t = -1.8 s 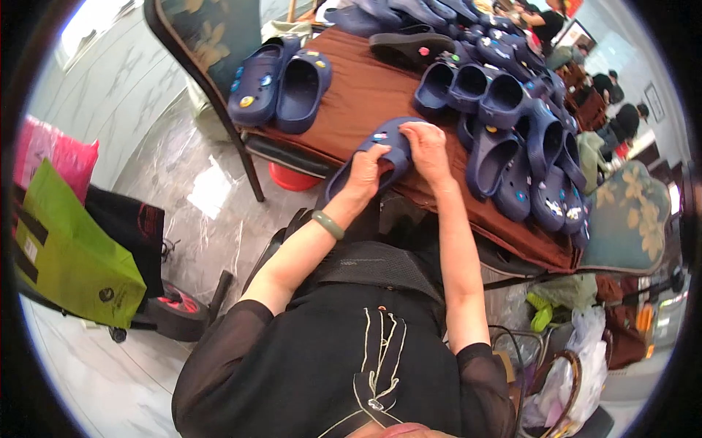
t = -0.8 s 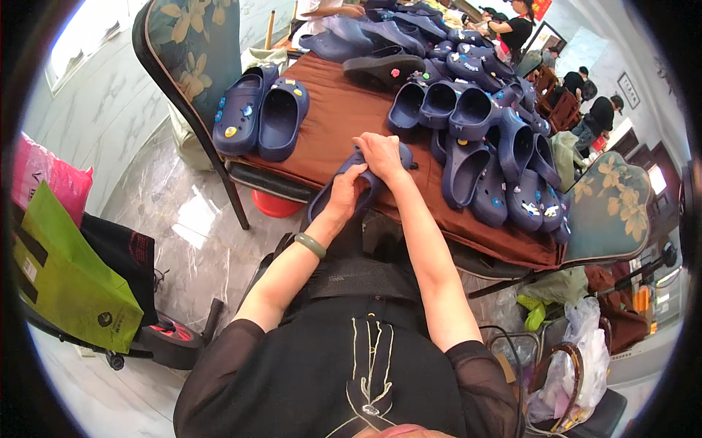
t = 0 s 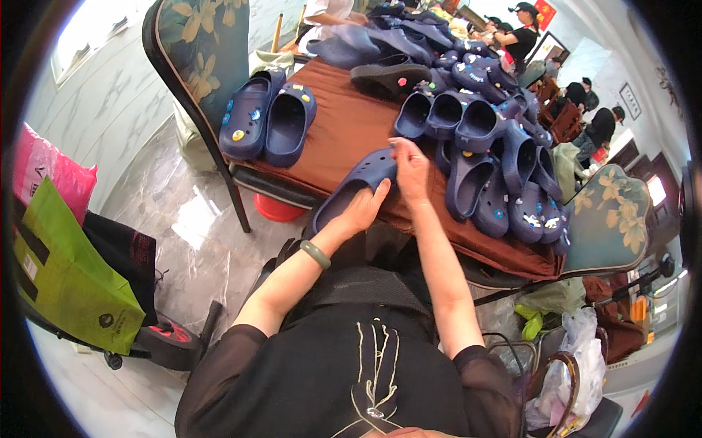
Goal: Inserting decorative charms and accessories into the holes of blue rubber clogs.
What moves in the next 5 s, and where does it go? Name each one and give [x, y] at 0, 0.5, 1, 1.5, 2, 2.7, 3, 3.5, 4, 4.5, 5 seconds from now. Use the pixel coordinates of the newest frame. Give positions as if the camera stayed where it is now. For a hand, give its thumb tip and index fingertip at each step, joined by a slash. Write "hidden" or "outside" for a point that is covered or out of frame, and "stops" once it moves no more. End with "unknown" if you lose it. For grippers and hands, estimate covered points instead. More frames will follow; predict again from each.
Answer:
left hand: [387, 181]/[386, 184] [375, 184]/[376, 181] [377, 180]/[377, 173] [377, 182]/[376, 173] [381, 183]/[381, 175] [379, 185]/[381, 178] [380, 183]/[380, 179] [379, 181]/[378, 182] [379, 184]/[378, 186] [383, 187]/[383, 177] [377, 192]/[376, 181]
right hand: [399, 143]/[391, 142] [413, 166]/[414, 162] [417, 171]/[422, 164] [427, 162]/[426, 156] [401, 159]/[399, 148] [397, 164]/[392, 157] [399, 169]/[391, 158] [394, 163]/[393, 156] [387, 165]/[388, 163] [392, 158]/[399, 158] [380, 162]/[387, 157]

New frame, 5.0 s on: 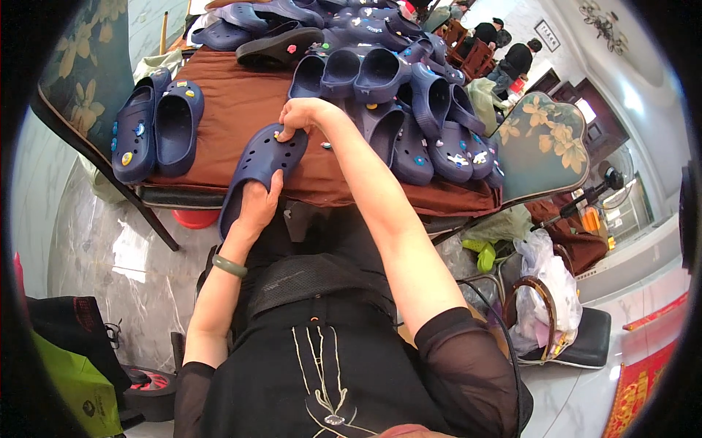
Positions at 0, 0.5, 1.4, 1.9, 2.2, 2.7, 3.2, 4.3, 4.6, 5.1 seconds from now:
navy blue rubber clog: [261, 175] [257, 177] [231, 158] [265, 175] [258, 176] [255, 184] [260, 182] [258, 181] [264, 182] [264, 179]
multicolored shoe charm: [278, 134] [275, 134] [247, 116] [282, 134] [278, 134] hidden hidden hidden hidden hidden
pink and blue shoe charm: hidden hidden hidden hidden [319, 135] [256, 153] hidden hidden [281, 152] [262, 148]
left hand: [278, 173]/[275, 162] [274, 172]/[272, 164] [240, 158]/[240, 158] [285, 168]/[282, 158] [283, 167]/[280, 159] [290, 168]/[281, 162] [295, 169]/[290, 178] [254, 173]/[262, 165] [274, 172]/[277, 161] [279, 175]/[283, 165]
right hand: [277, 141]/[284, 133] [277, 143]/[280, 124] [290, 150]/[290, 146] [312, 150]/[317, 141] [320, 139]/[320, 131] [265, 148]/[258, 144] [269, 154]/[262, 156] [258, 164]/[257, 162] [289, 151]/[284, 146] [293, 169]/[286, 158]

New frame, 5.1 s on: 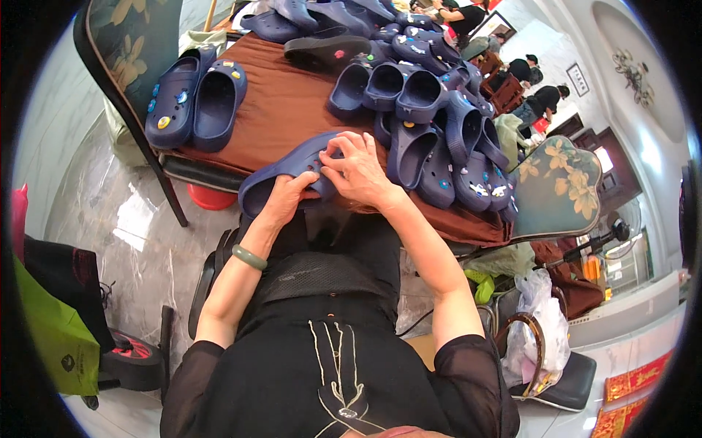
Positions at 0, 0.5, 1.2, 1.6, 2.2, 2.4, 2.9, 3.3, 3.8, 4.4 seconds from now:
navy blue rubber clog: [298, 173] [297, 159] [285, 158] [280, 155] [288, 154] [283, 136] [289, 133] stops
multicolored shoe charm: hidden [312, 120] [310, 120] [302, 121] [310, 119] [298, 103] [314, 101] stops
pink and blue shoe charm: [295, 147] [297, 136] [297, 135] [315, 135] [336, 136] [337, 124] hidden hidden hidden hidden
white and blue shoe charm: hidden hidden [352, 153] [321, 142] [323, 130] [324, 124] hidden hidden hidden hidden
left hand: [314, 172]/[319, 164] [292, 149]/[305, 155] [293, 141]/[297, 160] [289, 146]/[296, 157] [300, 145]/[308, 149] [291, 121]/[290, 128] outside outside outside outside
right hand: [328, 170]/[325, 158] [364, 135]/[362, 129] [353, 158]/[352, 151] [311, 157]/[312, 146] [314, 160]/[315, 141] [319, 159]/[327, 141] [335, 164]/[336, 159] [339, 165]/[340, 160] [339, 166]/[340, 162] [345, 166]/[344, 161]

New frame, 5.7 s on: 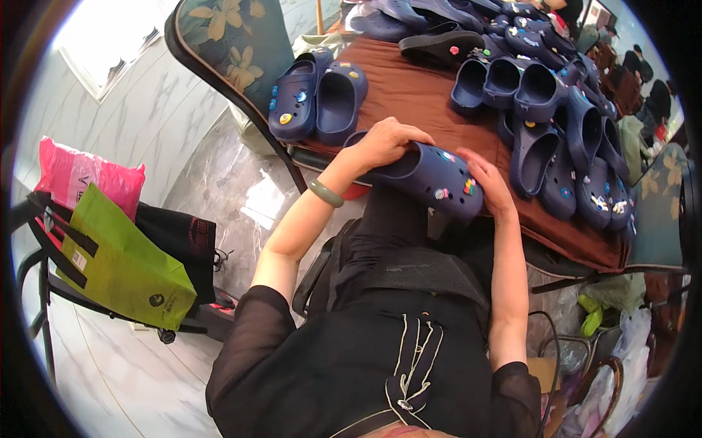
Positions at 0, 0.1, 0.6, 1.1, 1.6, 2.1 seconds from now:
navy blue rubber clog: [417, 173] [410, 177] [347, 127] [267, 123] [312, 98] [334, 107]
multicolored shoe charm: [468, 186] [455, 201] [392, 135] [275, 125] [296, 118] [325, 109]
pink and blue shoe charm: [441, 194] [413, 200] [312, 118] [192, 137] [287, 94] [312, 97]
white and blue shoe charm: [448, 157] [436, 164] [348, 139] [209, 116] [322, 91] [349, 97]
left hand: [405, 145]/[427, 136] [402, 140]/[422, 127] [334, 142]/[331, 131] [335, 150]/[339, 128] [329, 153]/[330, 144] [429, 248]/[431, 251]
right hand: [470, 159]/[461, 149] [454, 178]/[443, 157] [401, 126]/[389, 119] [312, 162]/[306, 120] [323, 143]/[324, 110] [466, 161]/[469, 157]

